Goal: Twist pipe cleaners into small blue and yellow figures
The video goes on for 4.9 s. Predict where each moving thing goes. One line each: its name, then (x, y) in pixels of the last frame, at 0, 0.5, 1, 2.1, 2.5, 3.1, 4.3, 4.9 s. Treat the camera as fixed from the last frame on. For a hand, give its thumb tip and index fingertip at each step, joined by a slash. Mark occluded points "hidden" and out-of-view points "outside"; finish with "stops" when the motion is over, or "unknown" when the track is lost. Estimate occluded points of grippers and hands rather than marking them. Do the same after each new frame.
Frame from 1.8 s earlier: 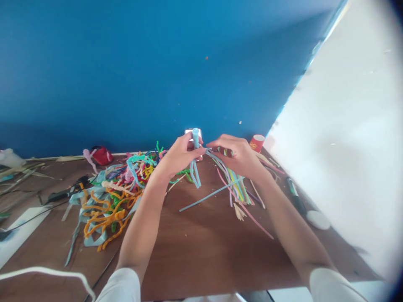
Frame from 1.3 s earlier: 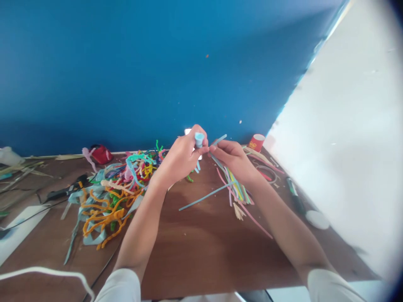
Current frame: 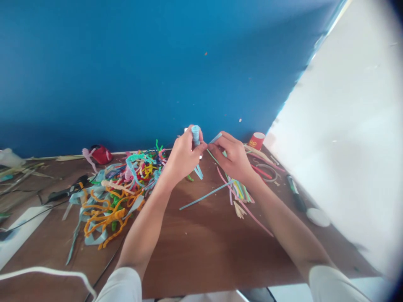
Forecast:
right hand: (211, 146)/(215, 154) (213, 148)/(214, 150) (214, 152)/(206, 152) (216, 147)/(209, 142) (217, 147)/(208, 146) (212, 141)/(218, 155) stops

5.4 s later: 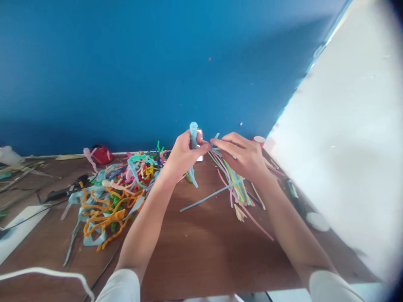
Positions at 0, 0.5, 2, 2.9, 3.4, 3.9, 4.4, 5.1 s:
light blue pipe cleaner figure: (195, 141) (198, 139) (217, 144) (196, 142) (211, 148) (192, 139) (209, 148) (197, 142)
left hand: (211, 145)/(201, 143) (209, 145)/(204, 145) (211, 146)/(213, 147) (214, 148)/(200, 147) (209, 147)/(211, 153) (208, 145)/(191, 150) (210, 151)/(203, 158) (218, 151)/(198, 151)
right hand: (223, 150)/(212, 144) (215, 148)/(220, 158) (221, 141)/(225, 153) (218, 153)/(213, 150) (217, 141)/(220, 155) (214, 154)/(211, 150) (216, 145)/(225, 158) (218, 158)/(211, 150)

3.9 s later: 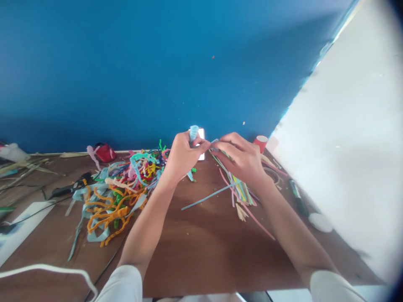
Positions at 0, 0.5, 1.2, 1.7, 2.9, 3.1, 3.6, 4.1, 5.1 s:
light blue pipe cleaner figure: (194, 138) (210, 146) (199, 141) (212, 143) (203, 141) (196, 139) (207, 143) (211, 147) (202, 142)
left hand: (210, 144)/(192, 148) (212, 150)/(204, 157) (220, 149)/(200, 149) (212, 147)/(209, 152) (213, 142)/(204, 152) (216, 143)/(197, 147) (218, 149)/(204, 155) (213, 146)/(211, 152) (211, 148)/(202, 154)
right hand: (216, 153)/(212, 148) (218, 143)/(226, 156) (220, 156)/(213, 149) (219, 141)/(227, 155) (222, 139)/(223, 149) (221, 150)/(217, 143) (221, 152)/(223, 154) (225, 137)/(229, 155) (220, 145)/(227, 156)

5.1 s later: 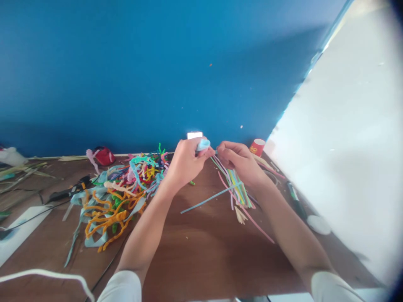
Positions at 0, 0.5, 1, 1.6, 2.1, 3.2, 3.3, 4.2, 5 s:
light blue pipe cleaner figure: (203, 146) (195, 142) (207, 145) (196, 141) (212, 150) (197, 145) (198, 145) (201, 146) (200, 139)
left hand: (212, 152)/(203, 158) (212, 147)/(195, 152) (214, 150)/(207, 156) (212, 148)/(196, 152) (207, 147)/(207, 153) (213, 155)/(197, 155) (215, 155)/(197, 155) (207, 152)/(211, 143) (211, 142)/(204, 140)
right hand: (220, 149)/(226, 159) (222, 152)/(221, 146) (220, 149)/(227, 158) (223, 151)/(218, 145) (218, 149)/(222, 158) (224, 157)/(219, 158) (223, 156)/(221, 159) (232, 152)/(230, 156) (212, 157)/(215, 156)

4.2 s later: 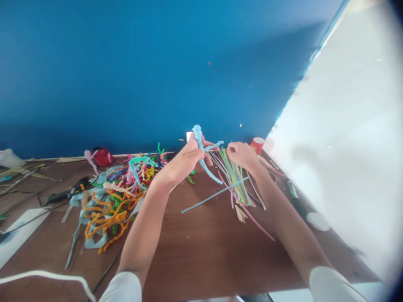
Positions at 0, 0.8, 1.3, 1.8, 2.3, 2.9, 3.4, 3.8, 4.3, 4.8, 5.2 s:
light blue pipe cleaner figure: (201, 145) (199, 139) (209, 141) (205, 137) (209, 144) (210, 147) (211, 148) (211, 146) (208, 141) (217, 145) (214, 142)
left hand: (207, 152)/(210, 143) (211, 142)/(203, 139) (217, 145)/(206, 147) (215, 140)/(211, 146) (216, 148)/(213, 156) (217, 150)/(214, 150) (216, 145)/(213, 148) (212, 146)/(215, 145) (211, 139)/(205, 139) (219, 149)/(218, 146) (219, 145)/(213, 139)
right hand: (231, 151)/(229, 155) (212, 156)/(214, 155) (207, 157)/(207, 144) (220, 150)/(213, 149) (224, 152)/(218, 152) (224, 156)/(216, 155) (225, 153)/(219, 153) (218, 145)/(216, 153) (223, 147)/(224, 137) (222, 143)/(226, 157) (223, 144)/(225, 157)

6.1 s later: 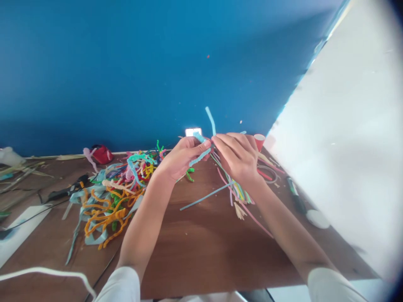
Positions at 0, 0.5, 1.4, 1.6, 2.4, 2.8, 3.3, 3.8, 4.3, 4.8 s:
light blue pipe cleaner figure: (207, 143) (204, 142) (205, 139) (206, 140) (206, 143) (211, 144) (208, 142) (217, 144) (207, 140) (212, 140)
left hand: (216, 143)/(211, 150) (213, 144)/(209, 148) (212, 136)/(209, 140) (216, 137)/(213, 142) (211, 148)/(212, 147) (212, 146)/(216, 147) (213, 146)/(210, 143) (215, 149)/(220, 149) (215, 142)/(210, 141) (213, 145)/(216, 144)
right hand: (218, 149)/(208, 141) (218, 147)/(210, 146) (228, 140)/(222, 132) (223, 145)/(216, 142) (214, 147)/(216, 156) (216, 142)/(216, 153) (218, 150)/(213, 147) (219, 143)/(218, 156) (220, 150)/(214, 147) (220, 144)/(223, 153)

